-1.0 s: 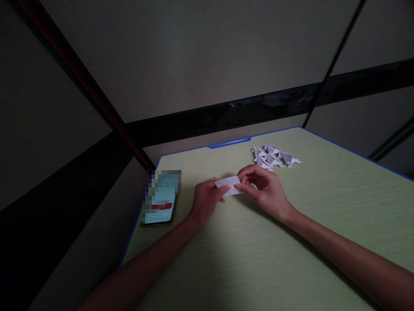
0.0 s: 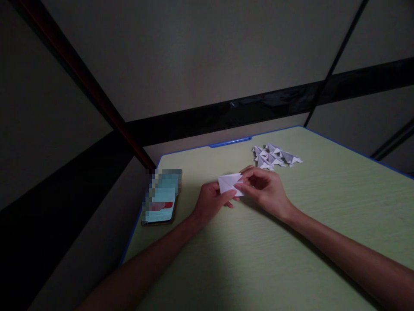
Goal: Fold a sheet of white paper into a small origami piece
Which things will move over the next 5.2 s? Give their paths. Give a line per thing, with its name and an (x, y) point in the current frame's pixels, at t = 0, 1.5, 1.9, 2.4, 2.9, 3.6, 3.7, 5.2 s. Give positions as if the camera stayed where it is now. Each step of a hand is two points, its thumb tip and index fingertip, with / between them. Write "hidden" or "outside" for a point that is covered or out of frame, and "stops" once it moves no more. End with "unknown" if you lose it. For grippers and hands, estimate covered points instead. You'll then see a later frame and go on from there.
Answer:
left hand: (238, 190)/(238, 191) (232, 185)/(234, 192) (232, 184)/(234, 188) (233, 185)/(234, 185) (234, 188)/(235, 189) (232, 186)/(233, 192) (233, 187)/(234, 193) (234, 188)/(234, 199)
right hand: (236, 185)/(239, 185) (235, 188)/(238, 191) (237, 189)/(240, 192) (239, 191)/(239, 193) (239, 193)/(241, 194) (238, 192)/(238, 188) (236, 194)/(237, 191) (233, 187)/(238, 197)

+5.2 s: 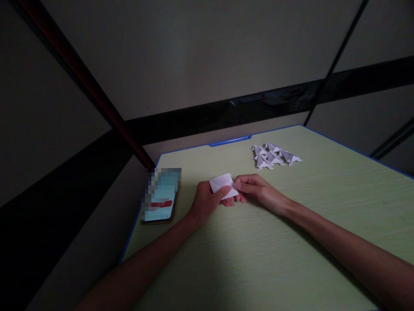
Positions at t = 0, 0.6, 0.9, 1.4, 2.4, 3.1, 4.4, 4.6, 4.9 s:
white folded paper square: (223, 186) (226, 189) (225, 189) (227, 189) (225, 184) (229, 190) (232, 196) stops
left hand: (233, 187)/(233, 197) (233, 190)/(230, 194) (234, 190)/(229, 196) (230, 188)/(231, 191) (226, 182)/(227, 183) (231, 186)/(228, 194) (238, 193)/(234, 201) stops
right hand: (232, 185)/(238, 195) (231, 188)/(240, 198) (231, 190)/(239, 199) (233, 186)/(240, 196) (237, 187)/(233, 178) (237, 188)/(235, 190) stops

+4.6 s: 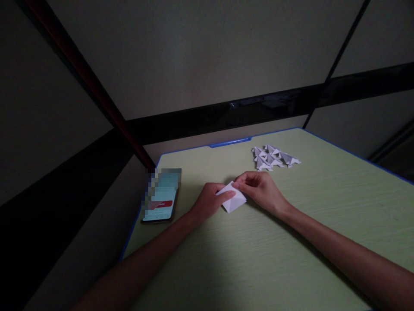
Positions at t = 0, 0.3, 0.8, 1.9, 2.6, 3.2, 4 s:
white folded paper square: (232, 196) (231, 198) (230, 195) (233, 199) (227, 183) stops
left hand: (237, 193)/(234, 200) (235, 192)/(232, 200) (236, 191)/(231, 199) (238, 194)/(235, 202) (231, 185)/(235, 187) stops
right hand: (233, 185)/(235, 188) (232, 187)/(234, 190) (231, 190)/(239, 195) (232, 190)/(245, 200) (233, 190)/(239, 179) (235, 184)/(235, 184) (235, 190)/(232, 191)

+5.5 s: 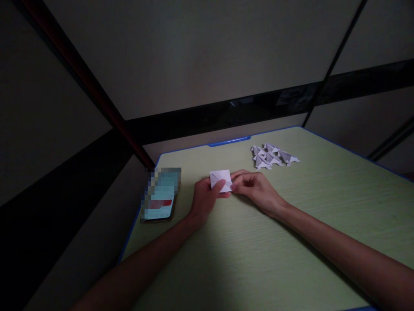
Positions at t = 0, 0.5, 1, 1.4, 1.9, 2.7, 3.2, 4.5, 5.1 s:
white folded paper square: (221, 181) (222, 181) (218, 180) (219, 180) (219, 180) (222, 182) (224, 184) (229, 192) (225, 185)
left hand: (228, 181)/(228, 180) (230, 182)/(230, 180) (227, 181)/(227, 182) (230, 182)/(230, 181) (228, 182)/(228, 181) (232, 185)/(231, 185) (229, 181)/(231, 185) (233, 189)/(232, 197) (229, 184)/(230, 189)
right hand: (232, 188)/(234, 192) (232, 187)/(235, 191) (231, 182)/(234, 185) (230, 186)/(232, 188) (231, 183)/(233, 186) (232, 186)/(234, 188) (229, 189)/(237, 193) (232, 188)/(240, 196) (231, 192)/(233, 176)

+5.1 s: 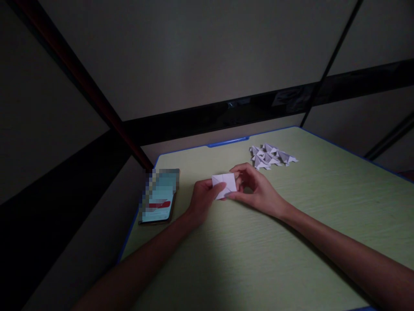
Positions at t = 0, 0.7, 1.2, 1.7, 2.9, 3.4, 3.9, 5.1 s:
white folded paper square: (224, 186) (224, 184) (227, 188) (228, 190) (228, 189) (227, 190) (225, 189) (232, 188)
left hand: (228, 185)/(229, 190) (228, 182)/(230, 186) (231, 187)/(233, 194) (233, 188)/(233, 195) (229, 185)/(230, 195) (229, 187)/(230, 196) (229, 187)/(228, 195) (235, 187)/(236, 199)
right hand: (229, 193)/(231, 177) (232, 187)/(231, 186) (233, 178)/(237, 184) (234, 178)/(236, 184) (231, 183)/(237, 187) (230, 182)/(236, 185) (228, 184)/(235, 186) (233, 178)/(242, 190)

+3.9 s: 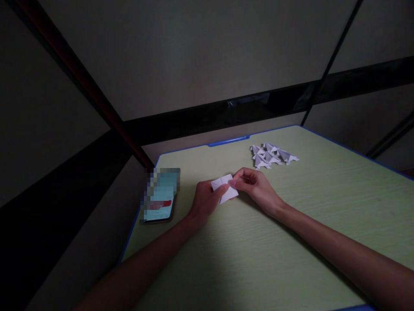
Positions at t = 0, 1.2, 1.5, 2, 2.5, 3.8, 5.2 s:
white folded paper square: (225, 188) (232, 187) (233, 185) (228, 187) (227, 188) stops
left hand: (229, 186)/(229, 194) (235, 186)/(236, 198) (234, 188)/(233, 200) (233, 185)/(234, 191) (231, 186)/(232, 191) (231, 186)/(230, 195) (230, 186)/(226, 195)
right hand: (229, 183)/(235, 185) (233, 177)/(243, 188) (233, 176)/(244, 189) (228, 182)/(237, 193) (229, 183)/(237, 188) stops

